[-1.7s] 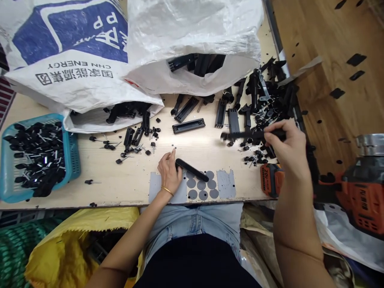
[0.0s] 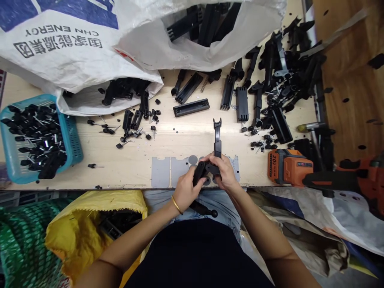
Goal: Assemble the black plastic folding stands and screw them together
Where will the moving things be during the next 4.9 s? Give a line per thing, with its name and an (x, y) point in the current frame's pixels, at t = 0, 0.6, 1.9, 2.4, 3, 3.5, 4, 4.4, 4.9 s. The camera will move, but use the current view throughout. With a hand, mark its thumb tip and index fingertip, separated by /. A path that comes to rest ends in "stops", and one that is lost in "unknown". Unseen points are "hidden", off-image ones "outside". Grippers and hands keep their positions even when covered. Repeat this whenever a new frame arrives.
black plastic stand body: (199, 171) (195, 184) (203, 180) (196, 163) (203, 155) (203, 150) (198, 147) stops
short black ball-end arm: (204, 210) (204, 223) hidden (185, 187) (176, 153) (178, 154) stops
black forked stand arm: (217, 144) (210, 154) (213, 147) (224, 155) (230, 152) (219, 161) stops
black plastic stand body: (242, 104) (242, 104) (242, 104) (242, 104) (242, 104) (242, 104) (237, 121) (224, 140) (224, 140)
black-knob thumb screw: hidden hidden hidden hidden hidden hidden (241, 138) (236, 138) (229, 143)
small black knob nut: hidden hidden hidden hidden hidden hidden (163, 131) (172, 136) (173, 139)
left hand: (204, 179)/(203, 173) (198, 188)/(200, 183) (201, 184)/(205, 177) (198, 167)/(199, 161) (202, 158)/(207, 150) (196, 145)/(203, 139) (166, 133)/(165, 126) (177, 139)/(176, 131) (178, 141)/(177, 135)
right hand: (209, 157)/(203, 162) (202, 167)/(199, 173) (208, 160)/(206, 167) (226, 160)/(224, 164) (209, 161)/(206, 151) (240, 125)/(238, 121) (243, 134)/(242, 132) (237, 139)/(239, 136) (230, 145)/(233, 139)

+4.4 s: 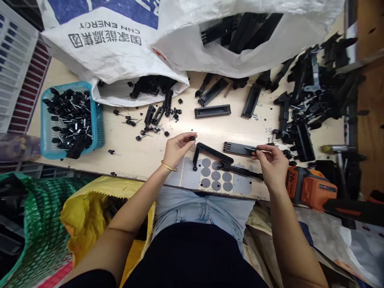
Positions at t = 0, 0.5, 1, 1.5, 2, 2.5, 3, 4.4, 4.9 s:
black plastic stand body: (215, 153) (215, 153) (215, 153) (215, 153) (216, 157) (214, 156) (208, 150) (211, 172) (195, 226)
short black ball-end arm: (196, 158) (196, 158) (196, 158) (196, 158) (197, 166) (196, 163) (198, 156) (184, 161) hidden
black forked stand arm: (241, 171) (241, 171) (241, 171) (256, 174) (258, 171) (256, 176) (238, 171) (251, 182) (219, 226)
black-knob thumb screw: (254, 150) (248, 153) (239, 160) hidden hidden hidden hidden hidden hidden
left hand: (197, 141)/(197, 134) (198, 143)/(197, 138) (198, 139)/(198, 137) (200, 139)/(201, 136) (201, 152)/(204, 150) (198, 151)/(201, 141) (201, 163)/(194, 146) (205, 181)/(213, 164) (207, 243)/(216, 216)
right hand: (256, 150)/(258, 148) (249, 156)/(253, 150) (240, 160)/(243, 156) (232, 166)/(230, 159) (230, 171)/(232, 158) (231, 172)/(230, 157) (209, 156)/(199, 143) (226, 183)/(223, 169) (220, 244)/(228, 237)

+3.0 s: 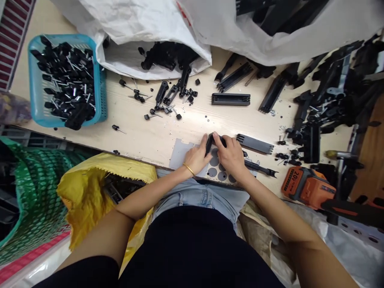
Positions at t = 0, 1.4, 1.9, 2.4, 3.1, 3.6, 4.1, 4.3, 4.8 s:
black plastic stand body: (220, 142) (221, 164) (210, 214) (243, 203) (237, 116) (234, 117) stops
short black ball-end arm: (208, 146) (194, 150) hidden hidden hidden hidden hidden hidden hidden
black forked stand arm: (255, 166) (264, 179) (237, 216) (276, 204) (256, 115) (244, 112) stops
black plastic stand body: (255, 144) (255, 144) (255, 144) (255, 144) (252, 152) (249, 153) (237, 152) (231, 159) (234, 156)
short black ball-end arm: (184, 80) (184, 80) (184, 80) (184, 80) (184, 80) (178, 71) (220, 150) (220, 146) (224, 148)
left hand: (211, 154)/(206, 135) (214, 171)/(224, 156) (223, 230)/(232, 207) (256, 223)/(262, 179) (247, 119)/(253, 110) (181, 80)/(177, 78) (217, 149)/(218, 142) (214, 146)/(222, 140) (226, 150)/(225, 143)
right hand: (221, 148)/(213, 133) (237, 176)/(237, 162) (240, 233)/(239, 227) unknown

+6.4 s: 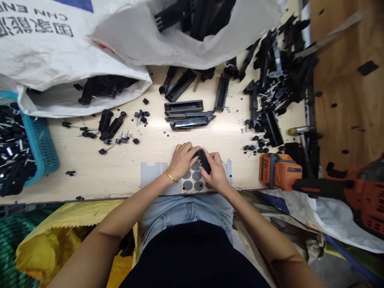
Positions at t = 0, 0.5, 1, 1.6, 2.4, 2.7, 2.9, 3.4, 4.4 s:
black plastic stand body: (204, 162) (197, 166) (195, 166) (198, 171) (201, 182) (202, 189) (202, 187) (201, 178) (187, 156)
short black ball-end arm: (196, 154) (181, 153) (188, 176) (197, 210) (195, 224) (192, 221) (190, 219) (186, 214) (170, 170)
black forked stand arm: (253, 104) (256, 89) (231, 149) (230, 147) (217, 155) (214, 156) (223, 158) (226, 162) (220, 161)
left hand: (197, 155)/(200, 148) (184, 153)/(186, 144) (187, 167)/(190, 148) (202, 172)/(201, 170) (199, 190)/(200, 179) (198, 196)/(200, 186) (193, 192)/(197, 182) (192, 179)/(196, 176) (138, 114)/(140, 108)
right hand: (202, 166)/(201, 147) (255, 91)/(260, 86) (237, 158)/(232, 153) (222, 155)/(214, 159) (212, 159)/(211, 172) (206, 164)/(205, 177) (213, 161)/(207, 176) (217, 163)/(210, 170) (228, 143)/(232, 138)

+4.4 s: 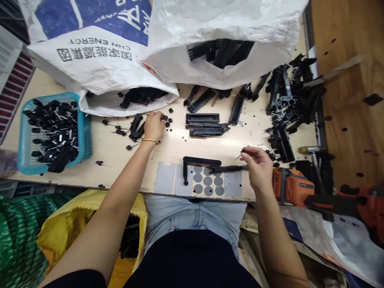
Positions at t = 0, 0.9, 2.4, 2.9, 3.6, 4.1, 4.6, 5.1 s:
black plastic stand body: (202, 161) (203, 161) (200, 162) (208, 167) (194, 213) (188, 209) (203, 169) (206, 137)
short black ball-end arm: (185, 172) (185, 172) (190, 166) (180, 174) (162, 187) (168, 175) (176, 160) (190, 137)
black forked stand arm: (232, 169) (239, 172) (233, 174) (240, 176) (210, 225) (209, 210) (217, 167) (221, 135)
small black knob nut: (163, 118) (182, 156) hidden hidden hidden hidden hidden hidden
left hand: (164, 121)/(166, 116) (185, 157)/(187, 154) (193, 174)/(187, 157) (199, 189)/(210, 159) (187, 214)/(207, 198) (200, 226)/(203, 200) (215, 182)/(213, 154) (220, 146)/(227, 127)
right hand: (242, 153)/(245, 149) (220, 169)/(218, 164) (201, 167)/(188, 156) (220, 170)/(216, 160) (208, 239)/(217, 226) (219, 217)/(224, 227) (209, 139)/(206, 137) (247, 113)/(246, 112)

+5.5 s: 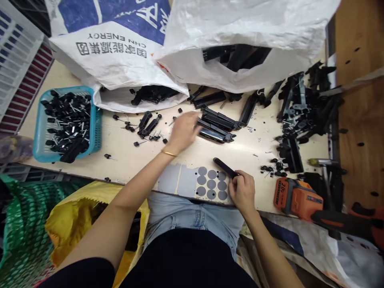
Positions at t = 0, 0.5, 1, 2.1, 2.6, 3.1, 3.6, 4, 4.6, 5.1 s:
black plastic stand body: (226, 168) (228, 171) (218, 172) (220, 174) (219, 174) (218, 176) (220, 177) (220, 177) (219, 176) (217, 181)
short black ball-end arm: (151, 126) (178, 152) (205, 171) (212, 168) (212, 168) (210, 170) (213, 168) (215, 170) (215, 170) (206, 170)
left hand: (200, 127)/(200, 114) (171, 146)/(180, 148) (208, 173)/(207, 163) (213, 169)/(212, 162) (214, 172)/(214, 165) (212, 166)/(213, 161) (216, 168)/(220, 159) (217, 167)/(219, 161) (218, 169)/(222, 162) (208, 170)/(216, 163)
right hand: (233, 180)/(233, 184) (226, 174)/(228, 172) (219, 177)/(219, 164) (220, 180)/(219, 165) (219, 180)/(219, 165) (218, 181)/(217, 164) (220, 181)/(220, 162) (220, 179)/(221, 161) (221, 180)/(221, 163) (240, 152)/(238, 146)

